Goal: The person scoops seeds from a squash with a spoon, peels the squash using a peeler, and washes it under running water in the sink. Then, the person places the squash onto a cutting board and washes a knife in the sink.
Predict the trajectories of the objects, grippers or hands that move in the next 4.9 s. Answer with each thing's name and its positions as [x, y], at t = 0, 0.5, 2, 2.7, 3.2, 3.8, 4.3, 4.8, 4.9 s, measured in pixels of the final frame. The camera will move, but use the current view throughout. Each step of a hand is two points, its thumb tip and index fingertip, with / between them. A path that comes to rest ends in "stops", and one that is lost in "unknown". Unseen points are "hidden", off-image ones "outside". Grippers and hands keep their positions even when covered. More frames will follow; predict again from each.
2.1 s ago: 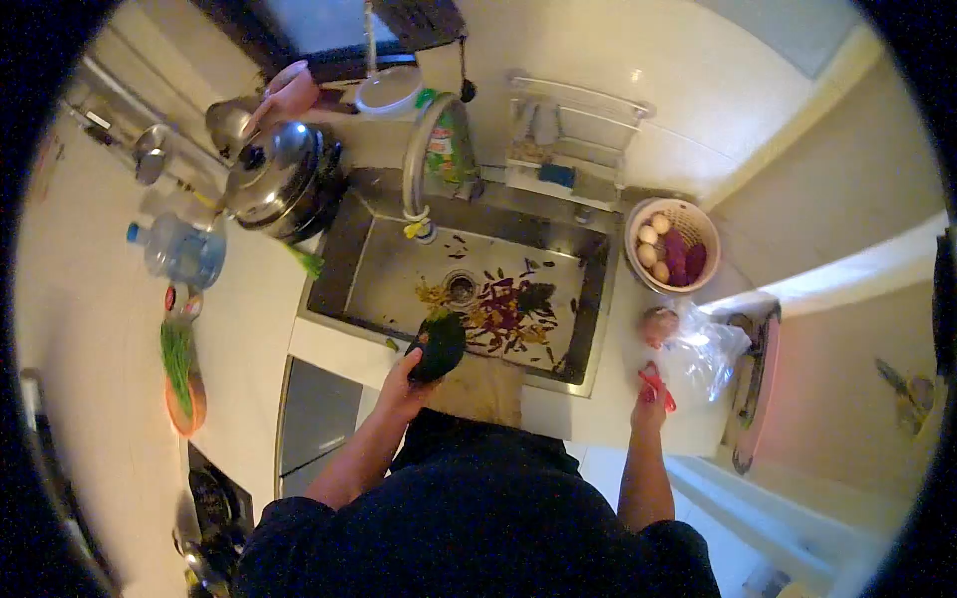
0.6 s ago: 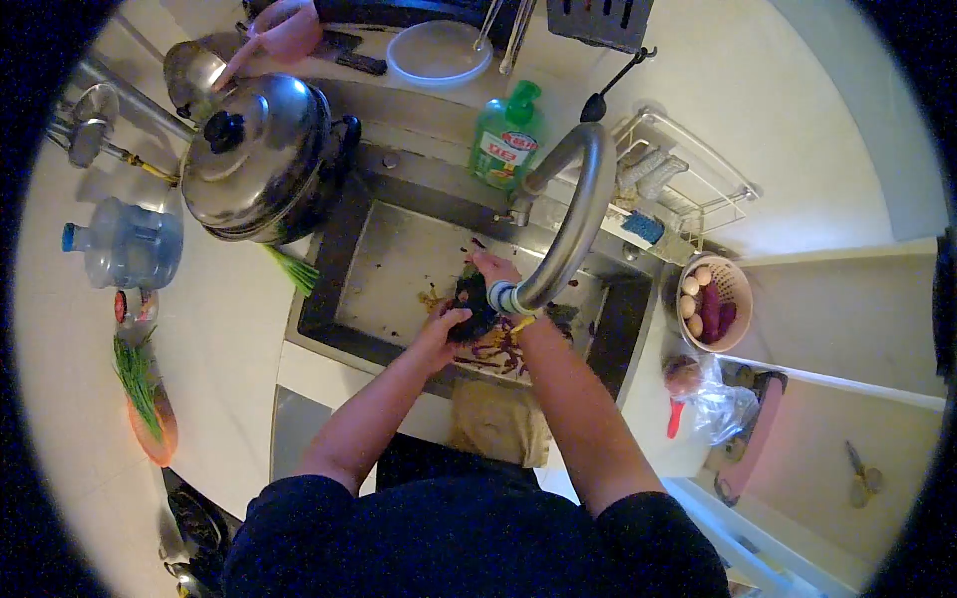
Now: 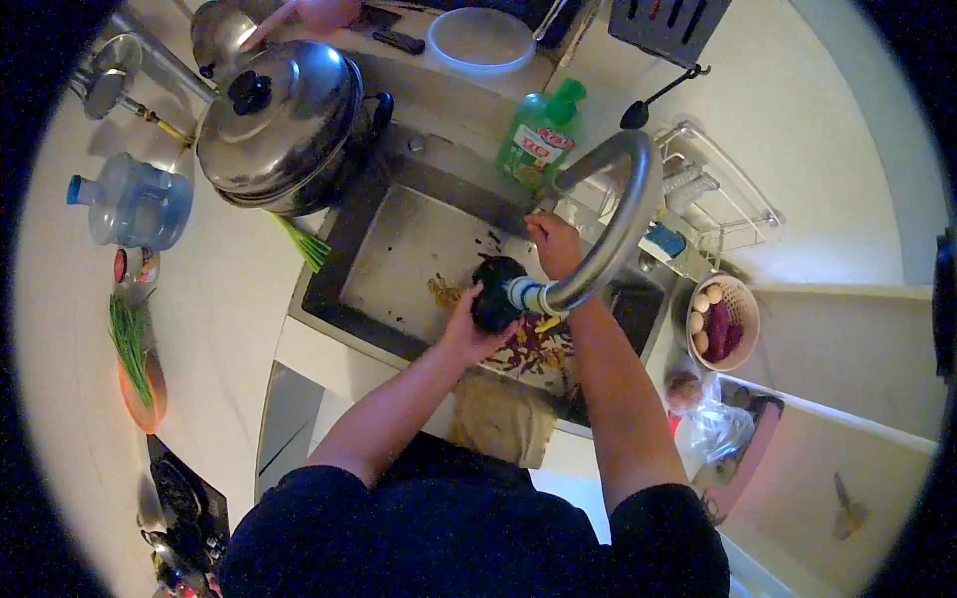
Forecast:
dark green squash piece: [496, 293] [481, 297] [488, 306] [484, 307] [477, 341] [497, 474] [378, 509] [254, 548] [252, 555]
pink cutting board: [746, 456] [746, 456] [746, 456] [746, 456] [746, 456] [746, 482] [744, 519] [291, 401] [256, 405]
metal faucet handle: [537, 218] [541, 212] [541, 212] [542, 211] [558, 217] hidden hidden hidden hidden
left hand: [479, 287]/[506, 293] [469, 293]/[483, 297] [468, 293]/[499, 312] [477, 302]/[482, 314] [475, 350]/[469, 342] [501, 501]/[486, 478] [369, 527]/[385, 514] [251, 557]/[261, 547] [248, 565]/[258, 553]
right hand: [531, 224]/[529, 217] [484, 256]/[484, 249] [517, 273]/[502, 275] [549, 207]/[547, 195] [672, 427]/[686, 419] [757, 473]/[767, 469] [691, 564]/[703, 552] [307, 452]/[311, 439] [262, 455]/[262, 446]

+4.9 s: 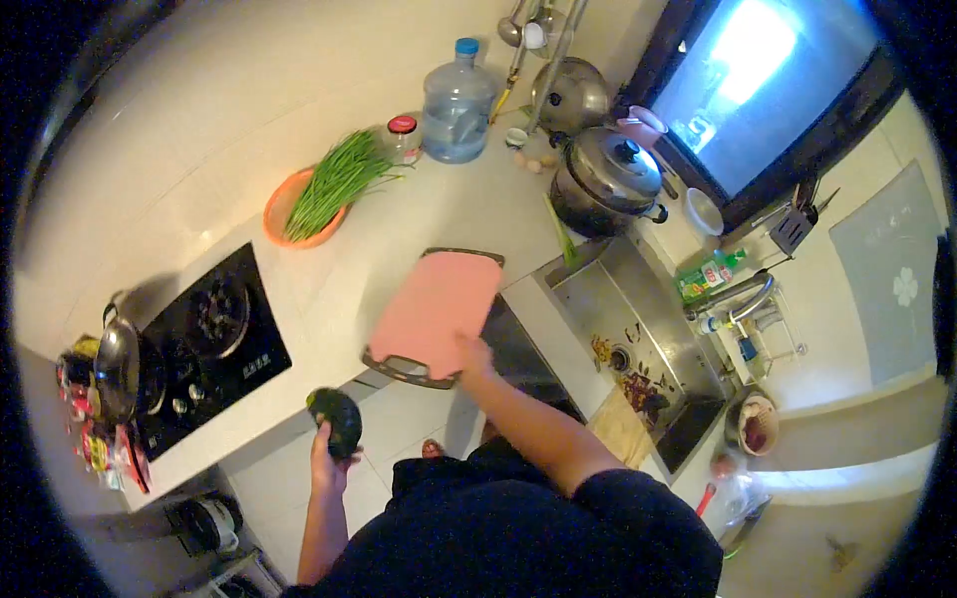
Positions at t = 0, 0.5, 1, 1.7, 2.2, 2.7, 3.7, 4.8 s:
dark green squash piece: [336, 420] [397, 320] [412, 268] stops
pink cutting board: [437, 314] [430, 271] stops
cleaver with dark handle: [664, 176] [664, 176] [664, 176] [657, 164] [665, 162] [699, 181] [681, 344] [672, 347]
left hand: [327, 423]/[345, 424] [384, 322]/[390, 333] [405, 278]/[395, 282] [565, 128]/[566, 116] [631, 127]/[637, 116] [649, 118]/[651, 109] [690, 310]/[689, 310] [632, 344]/[627, 346]
right hand: [452, 341]/[452, 336] [563, 264]/[563, 256] [678, 188]/[679, 186] [663, 182]/[663, 172] [673, 174]/[672, 167] [698, 214]/[705, 209] [674, 377]/[684, 373] [673, 365]/[665, 365]

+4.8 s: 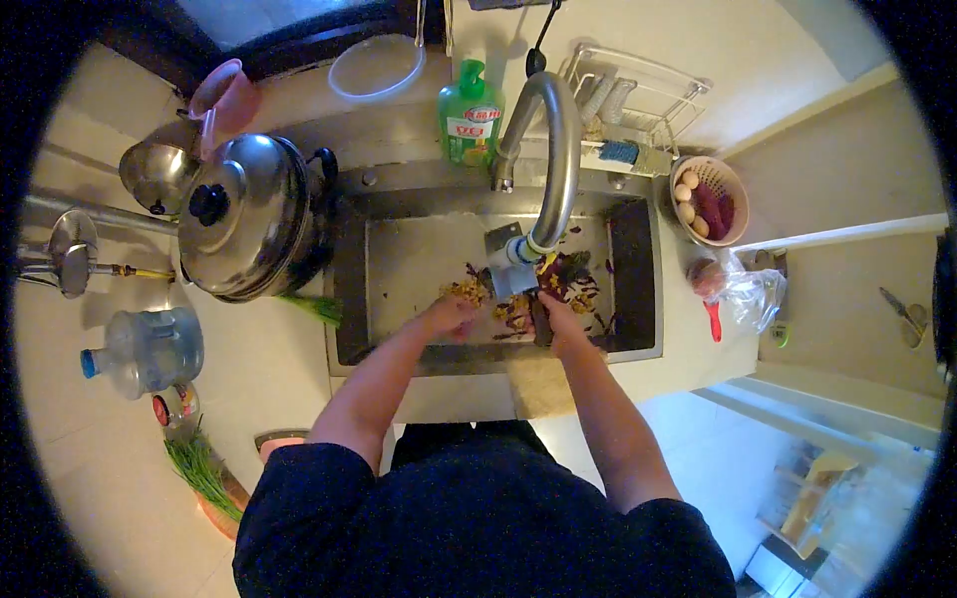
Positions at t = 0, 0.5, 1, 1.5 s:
cleaver with dark handle: [516, 272] [500, 270] [530, 299] [532, 308]
left hand: [472, 318]/[470, 326] [486, 221]/[481, 221] [522, 197]/[518, 196] [421, 333]/[418, 318]
right hand: [537, 293]/[528, 302] [530, 311]/[536, 294] [550, 311]/[542, 323] [557, 341]/[560, 330]

